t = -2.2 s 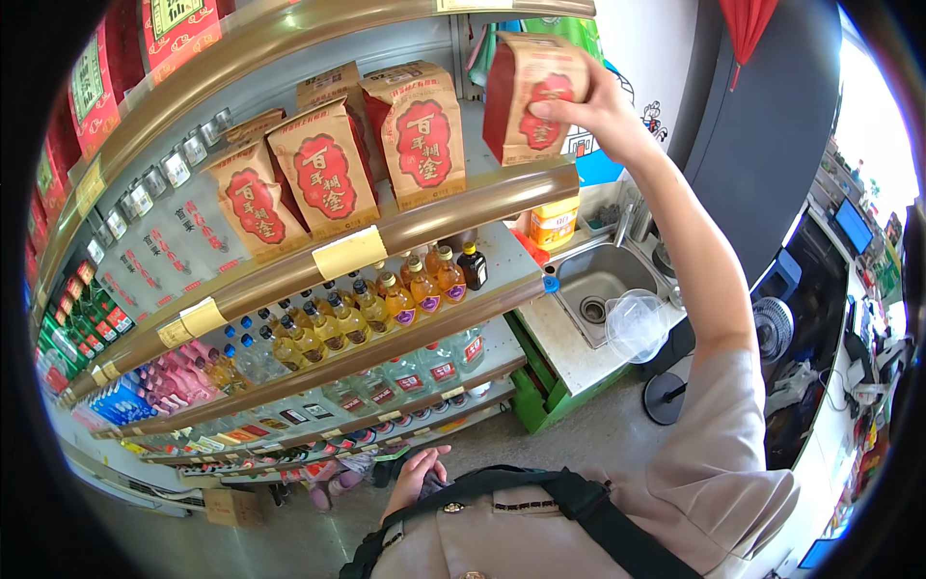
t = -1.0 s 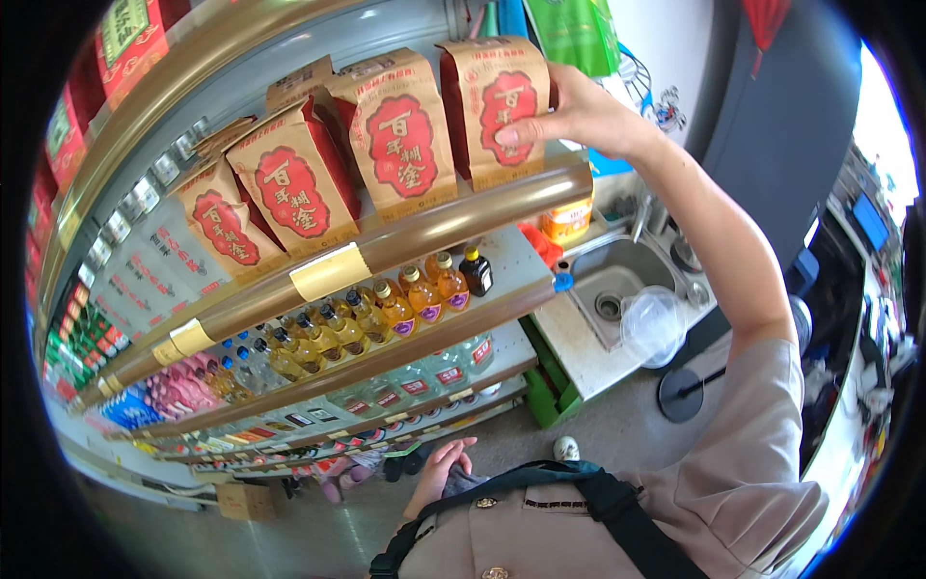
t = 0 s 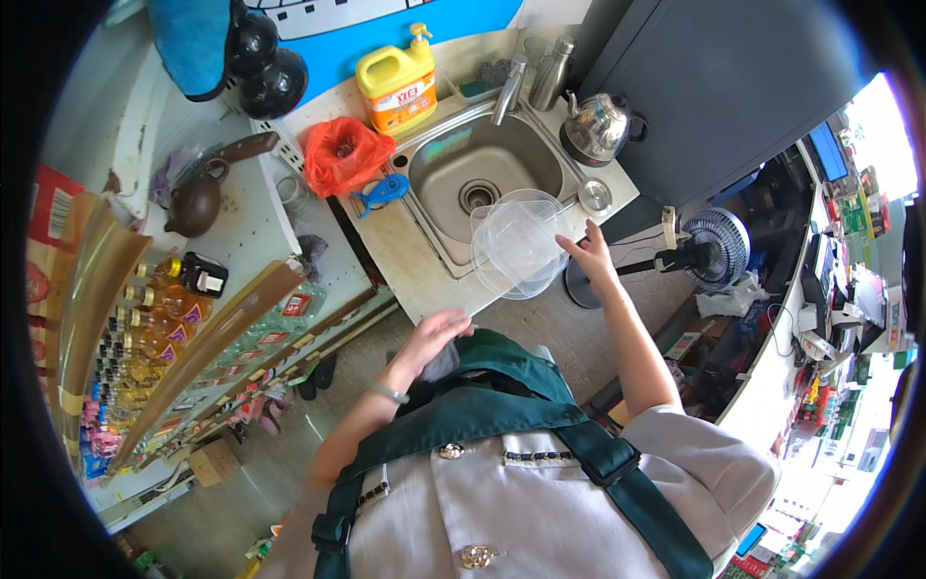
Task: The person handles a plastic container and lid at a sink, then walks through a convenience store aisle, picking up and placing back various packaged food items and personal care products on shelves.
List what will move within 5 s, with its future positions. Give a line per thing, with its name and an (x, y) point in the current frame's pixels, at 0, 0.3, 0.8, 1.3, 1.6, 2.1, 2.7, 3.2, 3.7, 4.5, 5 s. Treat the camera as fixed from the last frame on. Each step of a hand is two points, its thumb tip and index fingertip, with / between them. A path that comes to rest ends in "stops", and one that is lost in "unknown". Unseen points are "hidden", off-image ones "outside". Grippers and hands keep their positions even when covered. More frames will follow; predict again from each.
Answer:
clear rectangular plastic container: (518, 242) (517, 245) (502, 239) (450, 274) (439, 277) (425, 322) (379, 373) (383, 349) (389, 291) (426, 303) (453, 324)
clear rectangular plastic lid: hidden hidden hidden hidden hidden (426, 271) (429, 284) (413, 234) (392, 287) (426, 301) (453, 322)
clear round plastic bowl: (522, 252) (525, 251) (511, 241) (461, 273) (445, 280) stops
grey cloth: (438, 362) (477, 322) (485, 315) (452, 347) (442, 351) (433, 383) (406, 419) (409, 395) (428, 350) (431, 373) hidden
left hand: (465, 322)/(469, 315) (498, 274)/(478, 270) (482, 267)/(479, 267) (431, 307)/(444, 306) (421, 312)/(432, 323) (401, 346)/(414, 337) (360, 391)/(373, 383) (368, 364)/(376, 355) (376, 314)/(389, 298) (412, 313)/(400, 297) (439, 327)/(440, 323)
right hand: (556, 239)/(589, 221) (537, 257)/(571, 239) (533, 250)/(537, 217) (486, 292)/(471, 225) (471, 280)/(456, 224) (444, 271)/(413, 318) (461, 287)/(414, 251) (436, 229)/(424, 222) (431, 326)/(404, 309) (434, 256)/(421, 262) (437, 257)/(428, 280)

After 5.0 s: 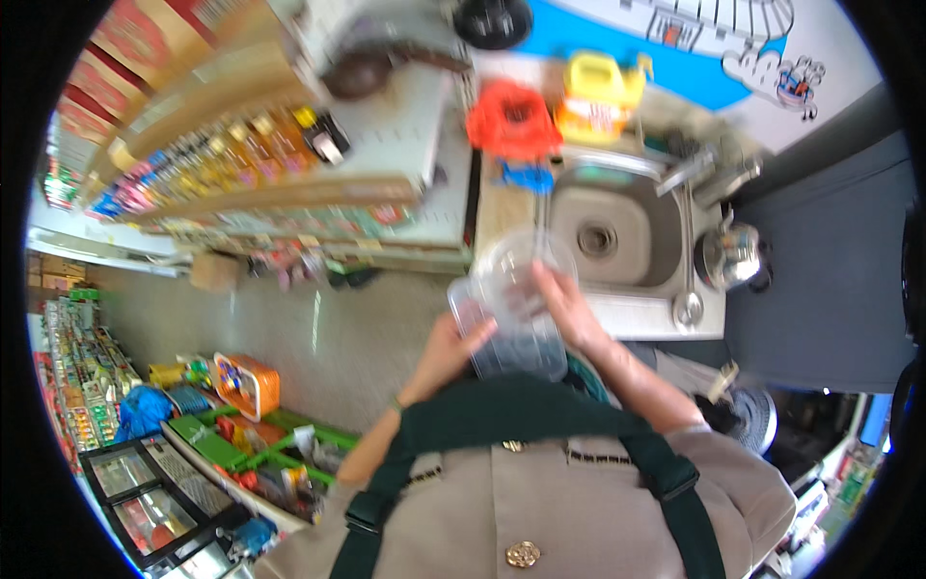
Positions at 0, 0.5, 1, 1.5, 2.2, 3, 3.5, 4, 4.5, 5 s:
clear rectangular plastic container: (506, 330) (510, 298) (495, 267) (430, 307) (417, 318) (447, 315) (420, 310) (426, 296) (465, 287) (483, 282)
clear rectangular plastic lid: (506, 327) (509, 294) (495, 262) (432, 304) (418, 316) (447, 312) (418, 310) (424, 297) (466, 286) (481, 279)
clear round plastic bowl: (524, 272) (524, 272) (524, 272) (524, 272) (524, 272) (491, 313) (459, 295) (469, 281) (515, 278) (516, 269)
clear round plastic lid: (524, 269) (527, 273) (530, 276) (533, 278) (568, 245) (514, 290) (543, 266) (563, 236) (542, 246) (521, 262)
grey cloth: hidden hidden hidden (475, 369) (442, 381) (439, 378) (437, 376) (448, 367) (470, 360) hidden
left hand: (492, 323)/(495, 319) (501, 308)/(501, 302) (508, 297)/(506, 292) (436, 324)/(442, 320) (417, 330)/(427, 329) (457, 339)/(454, 323) (432, 330)/(430, 316) (435, 315)/(437, 299) (477, 309)/(469, 287) (494, 306)/(458, 271)
right hand: (536, 266)/(513, 278) (536, 249)/(519, 274) (543, 286)/(544, 265) (567, 311)/(569, 299) (600, 241)/(594, 245) (529, 270)/(532, 255) (577, 241)/(575, 249) (605, 223)/(601, 225) (580, 234)/(575, 236) (554, 263)/(548, 237)

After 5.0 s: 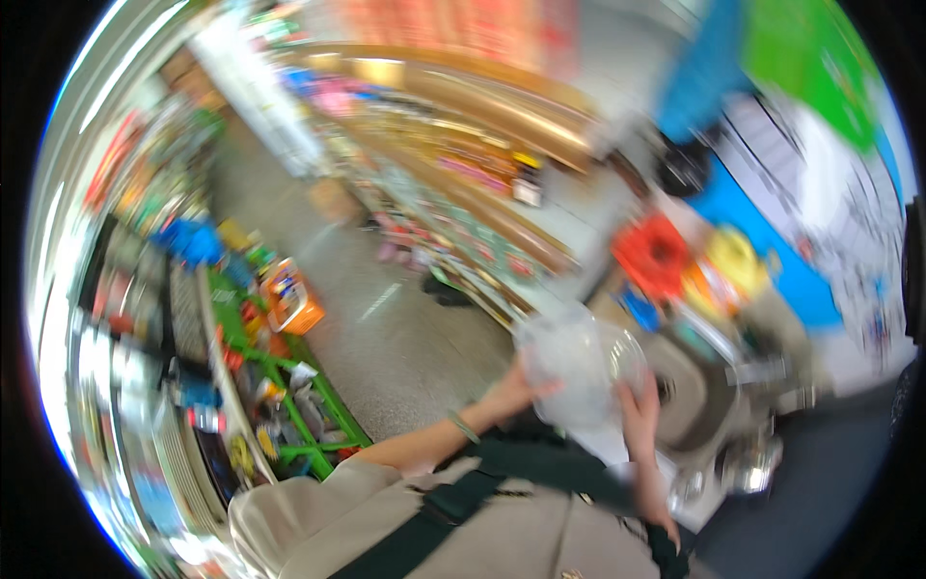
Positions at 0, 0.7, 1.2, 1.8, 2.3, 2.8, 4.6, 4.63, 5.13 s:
clear rectangular plastic container: (564, 365) (507, 359) (558, 350) (710, 142) outside outside hidden hidden hidden
clear rectangular plastic lid: (564, 362) (505, 357) (556, 347) (711, 139) outside outside hidden hidden hidden
clear round plastic bowl: (593, 372) (582, 366) (574, 362) (558, 378) (528, 371) (511, 355) (555, 419) (556, 417) (545, 382)
clear round plastic lid: (600, 369) hidden hidden (560, 378) (529, 371) (514, 353) (573, 426) (573, 426) (592, 387)
left hand: (560, 387)/(551, 345) (501, 375)/(512, 367) (545, 425)/(554, 385) (529, 402)/(538, 393) (499, 398)/(504, 385) (486, 381)/(492, 370) (516, 380)/(556, 395) (516, 380)/(555, 394) (526, 377)/(549, 381)
right hand: (623, 386)/(631, 364) (551, 379)/(559, 340) (589, 383)/(598, 369) (792, 193)/(783, 216) outside outside (558, 466)/(566, 458) (555, 465)/(562, 457) (600, 458)/(608, 446)

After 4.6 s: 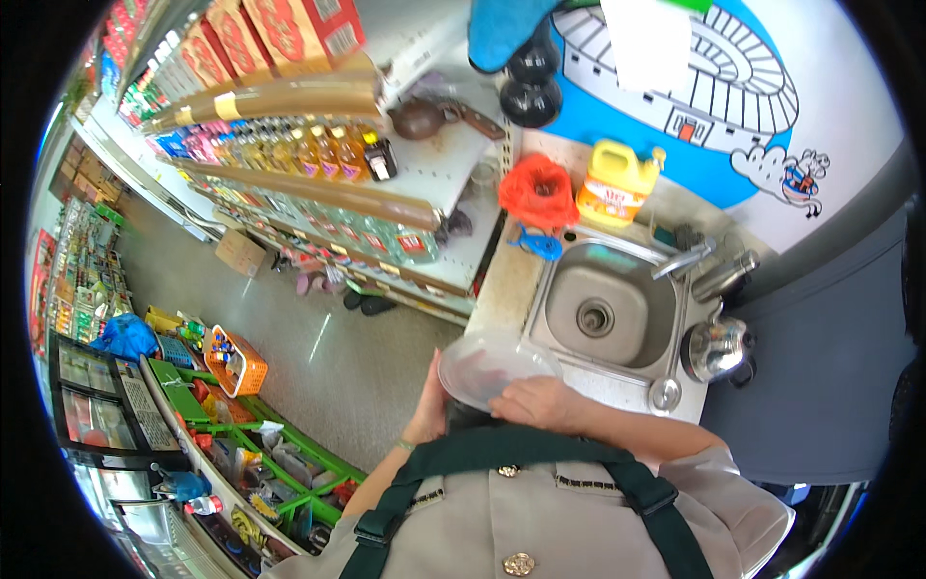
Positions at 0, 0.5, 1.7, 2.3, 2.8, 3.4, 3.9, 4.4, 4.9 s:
clear round plastic bowl: (495, 373) (472, 346) (440, 324) (443, 327) (446, 337) (435, 349) (434, 342) stops
clear round plastic lid: (501, 369) (484, 317) outside outside hidden hidden hidden hidden hidden
blue fish-shaped peeler: (538, 243) (538, 243) (538, 243) (538, 243) (538, 243) (528, 242) (535, 249) (554, 225) outside
grey cloth: (466, 415) hidden (426, 374) (424, 385) (422, 395) (411, 408) (408, 399) (416, 389) (420, 392)
left hand: (435, 349)/(480, 350) (448, 346)/(472, 342) (412, 343)/(432, 336) (415, 342)/(435, 337) (414, 351)/(432, 346) (400, 357)/(418, 357) (400, 354)/(414, 348) stops
right hand: (501, 414)/(503, 403) (528, 384)/(526, 368) outside outside (474, 88)/(473, 65) (528, 261)/(534, 234) (534, 263)/(540, 247) (546, 223)/(548, 219) (446, 3)/outside

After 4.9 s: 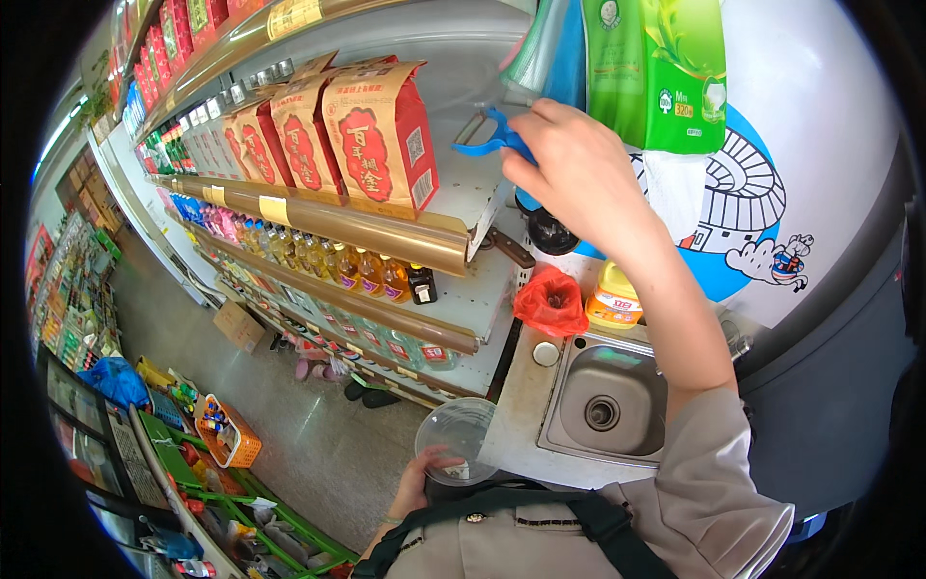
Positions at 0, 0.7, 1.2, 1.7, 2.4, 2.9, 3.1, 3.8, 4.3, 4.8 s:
clear round plastic bowl: (460, 441) (454, 441) (455, 441) (460, 441) (469, 438) (462, 437) (457, 440) (459, 445) (478, 454) (483, 440)
blue fish-shaped peeler: (503, 136) (444, 129) (471, 134) (471, 134) (471, 134) (471, 134) (471, 134) (471, 134) hidden hidden
shallow clear plastic lid: hidden hidden hidden (485, 212) (557, 240) (450, 58) (432, 68) hidden hidden hidden
small white round cap: (546, 353) (546, 353) (546, 353) (546, 353) (546, 353) (546, 353) (546, 353) (546, 353) (546, 353) (538, 372)
left hand: (433, 453)/(447, 449) (427, 455)/(439, 451) (428, 456)/(440, 452) (431, 454)/(443, 449) (443, 444)/(455, 444) (439, 448)/(450, 444) (433, 452)/(445, 449) (430, 457)/(442, 453) (448, 466)/(459, 459) (453, 452)/(464, 445)
right hand: (516, 162)/(531, 151) (452, 135)/(450, 128) (500, 176)/(508, 176) (495, 222)/(490, 206) (567, 292)/(579, 260) (474, 70)/(466, 66) (452, 77)/(445, 81) (519, 253)/(539, 249) (540, 370)/(545, 342) (534, 382)/(536, 359)

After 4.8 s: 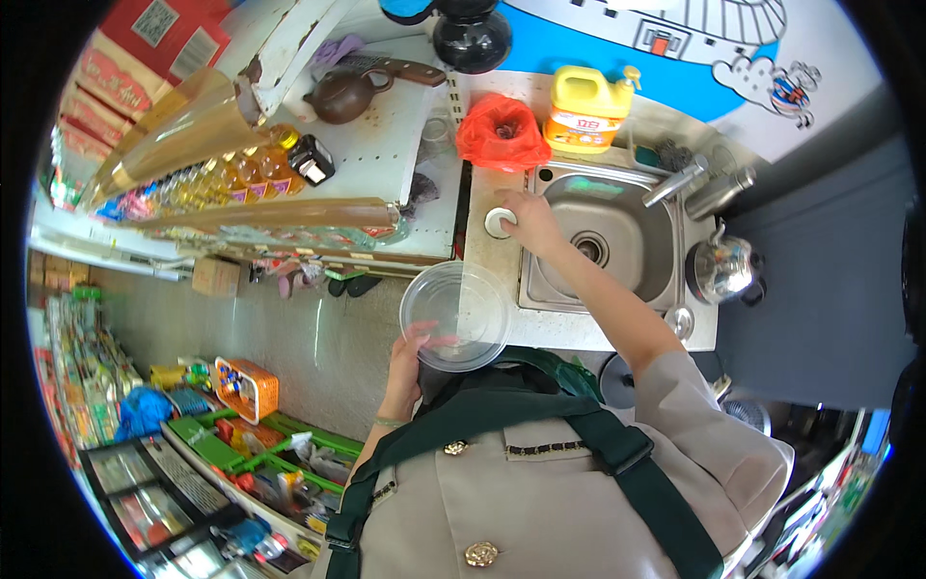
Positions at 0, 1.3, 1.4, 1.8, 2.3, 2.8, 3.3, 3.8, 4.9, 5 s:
clear round plastic bowl: (454, 316) (589, 439) (605, 458) (645, 484) (684, 505) (735, 465) (755, 449) hidden hidden hidden
small white round cap: (499, 221) (606, 462) (622, 482) (657, 500) (690, 515) (742, 473) (759, 454) hidden hidden hidden
round metal sink strainer: (679, 323) (679, 323) (679, 323) (678, 324) (675, 311) hidden hidden hidden (490, 453) (486, 458)
grey cloth: (438, 384) (526, 450) (550, 458) (590, 402) (626, 342) hidden hidden hidden (498, 475) (500, 476)
green cabinet door: hidden (610, 329) (610, 329) (610, 329) (610, 329) (610, 329) (610, 329) (610, 329) (610, 329) (581, 339)
left hand: (424, 340)/(436, 326) (571, 422)/(578, 422) (599, 427)/(596, 435) (655, 329)/(653, 316) (669, 305)/(664, 296) (655, 366)/(653, 356) (683, 399)/(680, 394) (642, 425)/(635, 422) (479, 455)/(479, 457) (477, 459)/(478, 460)
right hand: (500, 232)/(497, 204) (614, 457)/(616, 443) (624, 476)/(624, 465) (652, 504)/(652, 496) (672, 522)/(674, 520) (724, 477)/(726, 474) (746, 457)/(746, 456) (716, 433)/(714, 430) (582, 352)/(582, 345) (577, 344)/(579, 338)

